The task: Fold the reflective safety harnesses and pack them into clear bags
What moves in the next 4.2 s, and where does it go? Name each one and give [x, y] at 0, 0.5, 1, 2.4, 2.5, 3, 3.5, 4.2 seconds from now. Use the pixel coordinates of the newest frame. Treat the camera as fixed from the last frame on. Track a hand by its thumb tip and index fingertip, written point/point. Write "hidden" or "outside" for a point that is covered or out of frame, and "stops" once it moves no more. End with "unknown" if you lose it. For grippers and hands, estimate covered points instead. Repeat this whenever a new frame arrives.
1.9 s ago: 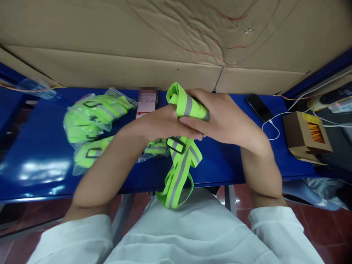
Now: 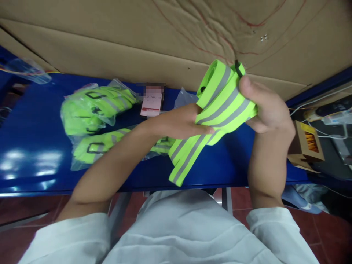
neon green reflective safety harness: [217, 106] [211, 122] [219, 122] [218, 101] [215, 102] [216, 104] [219, 97] [212, 103]
right hand: [233, 83]/[215, 99] [210, 134]/[206, 97] [217, 117]/[218, 109] [232, 81]/[227, 77] [220, 103]/[219, 78] [209, 111]/[212, 86] [219, 92]/[220, 92] [213, 95]/[214, 103]

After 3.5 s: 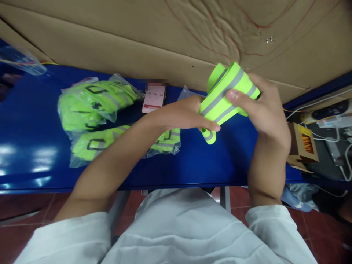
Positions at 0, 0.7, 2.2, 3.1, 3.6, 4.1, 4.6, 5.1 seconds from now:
neon green reflective safety harness: [227, 97] [220, 103] [238, 59] [214, 103] [215, 92] [222, 93] [220, 107] [222, 119]
right hand: [228, 92]/[227, 92] [223, 94]/[221, 103] [228, 75]/[237, 58] [224, 82]/[217, 99] [233, 64]/[208, 85] [223, 132]/[209, 102] [221, 93]/[222, 99] [234, 108]/[232, 97]

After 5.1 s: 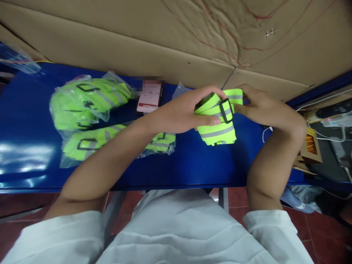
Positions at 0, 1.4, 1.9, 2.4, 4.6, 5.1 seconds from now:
neon green reflective safety harness: [217, 117] [222, 105] [207, 90] [208, 109] [178, 65] [166, 59]
left hand: [222, 124]/[228, 98] [228, 101]/[219, 99] [215, 84]/[210, 79] [218, 94]/[213, 89] [148, 2]/[157, 4] unknown
right hand: [231, 106]/[229, 94] [216, 114]/[218, 92] [204, 88]/[210, 76] [222, 122]/[214, 107] [240, 67]/[235, 64] [196, 120]/[187, 95]

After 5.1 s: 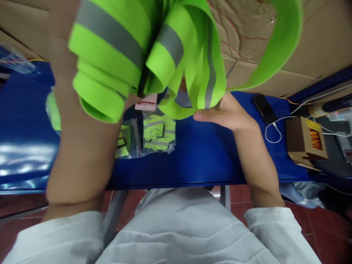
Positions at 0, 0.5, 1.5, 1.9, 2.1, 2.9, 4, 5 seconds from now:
neon green reflective safety harness: [159, 51] [165, 48] [198, 105] [198, 105] [197, 100] [213, 99] [223, 87] [216, 72]
right hand: [194, 118]/[185, 92] [210, 92]/[207, 79] [209, 119]/[204, 112] [203, 118]/[206, 117] [200, 114]/[200, 110] [196, 106]/[197, 105] [207, 98]/[209, 92] [210, 71]/[203, 71]

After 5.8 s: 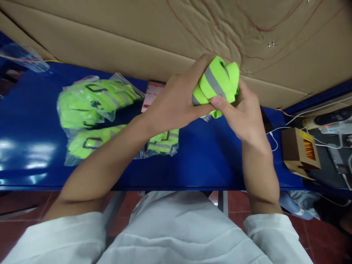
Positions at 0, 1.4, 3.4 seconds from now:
neon green reflective safety harness: [217, 84] [219, 83] [245, 98]
left hand: [215, 103]/[225, 70] [218, 102]/[218, 66] [232, 137]/[249, 73]
right hand: [208, 97]/[215, 80] [216, 101]/[242, 47] [225, 152]/[234, 61]

